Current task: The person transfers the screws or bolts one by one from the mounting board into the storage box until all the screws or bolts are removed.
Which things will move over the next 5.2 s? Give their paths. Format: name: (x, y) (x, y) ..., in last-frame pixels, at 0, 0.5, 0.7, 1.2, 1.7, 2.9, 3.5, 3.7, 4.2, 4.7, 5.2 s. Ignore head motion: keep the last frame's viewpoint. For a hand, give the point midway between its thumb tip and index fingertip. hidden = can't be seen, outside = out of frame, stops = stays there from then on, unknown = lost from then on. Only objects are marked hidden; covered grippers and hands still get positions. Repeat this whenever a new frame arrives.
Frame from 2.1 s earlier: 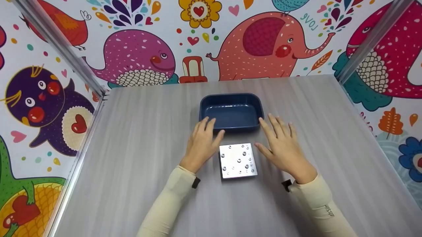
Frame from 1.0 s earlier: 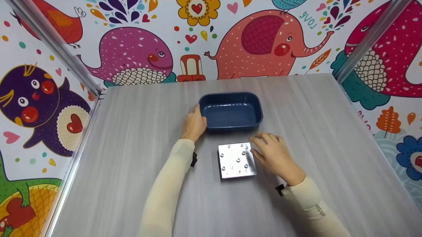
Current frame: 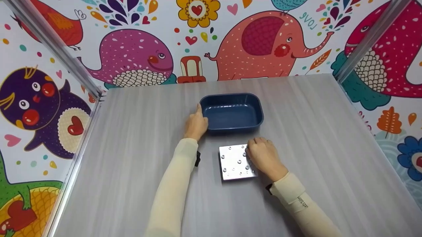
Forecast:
small metal screw: (248, 148) (250, 137) (249, 132) (250, 119) (244, 123) (246, 125) hidden hidden hidden hidden hidden
small metal screw: (230, 148) (230, 148) (230, 148) (230, 148) (230, 148) (229, 147) (230, 147) (230, 140) (236, 130) (235, 130) (239, 120)
right hand: (250, 151) (251, 139) (251, 131) (251, 119) (247, 118) (229, 150) (230, 149) (232, 142) (238, 130) (237, 130) (240, 121)

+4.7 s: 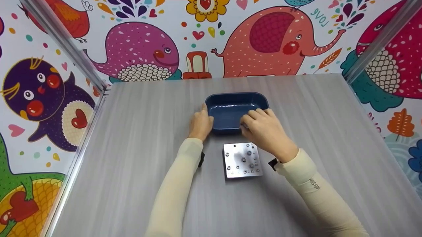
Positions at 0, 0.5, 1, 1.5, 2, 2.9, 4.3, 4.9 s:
small metal screw: (241, 127) (245, 117) (250, 101) (252, 105) (255, 107) (252, 116) stops
right hand: (243, 128) (246, 119) (252, 99) (256, 103) (259, 107) (258, 101) (247, 147) (247, 147)

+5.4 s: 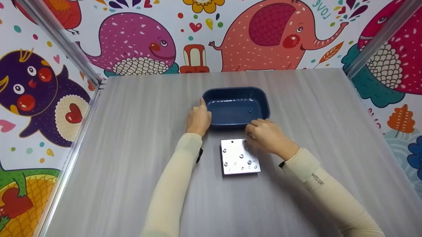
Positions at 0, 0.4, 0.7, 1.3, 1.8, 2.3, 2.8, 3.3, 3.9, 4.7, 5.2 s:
small metal screw: (247, 136) (247, 132) (249, 127) (251, 97) (252, 93) (253, 101) (247, 111) (250, 114) stops
right hand: (249, 139) (250, 134) (252, 128) (253, 98) (253, 88) (253, 100) (247, 110) (249, 107) (256, 125) unknown

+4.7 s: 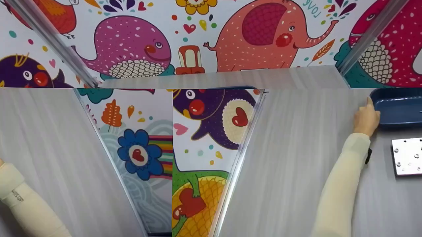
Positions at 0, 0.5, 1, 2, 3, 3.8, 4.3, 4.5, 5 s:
small metal screw: (249, 152) (249, 151) (249, 146) (248, 133) (245, 96) (242, 107) (240, 111) stops

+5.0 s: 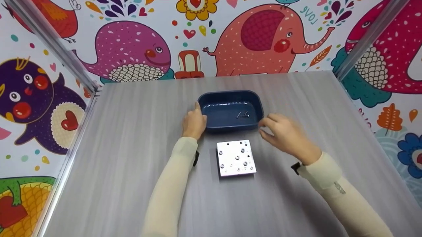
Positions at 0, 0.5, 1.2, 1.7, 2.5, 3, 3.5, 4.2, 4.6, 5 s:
small metal screw: (251, 168) (251, 168) (252, 167) (252, 167) (253, 159) (250, 132) (245, 117) (246, 119) hidden hidden
right hand: (259, 132) (254, 160) (252, 170) (252, 169) (254, 161) (249, 134) (245, 120) (246, 122) (249, 136) (248, 151)

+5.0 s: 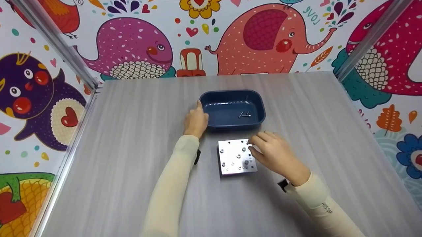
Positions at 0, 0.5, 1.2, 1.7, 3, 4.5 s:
small metal screw: (232, 164) (232, 164) (232, 163) (232, 163) (229, 105) (220, 114)
right hand: (250, 150) (235, 164) (236, 165) (235, 164) (229, 108) (235, 111)

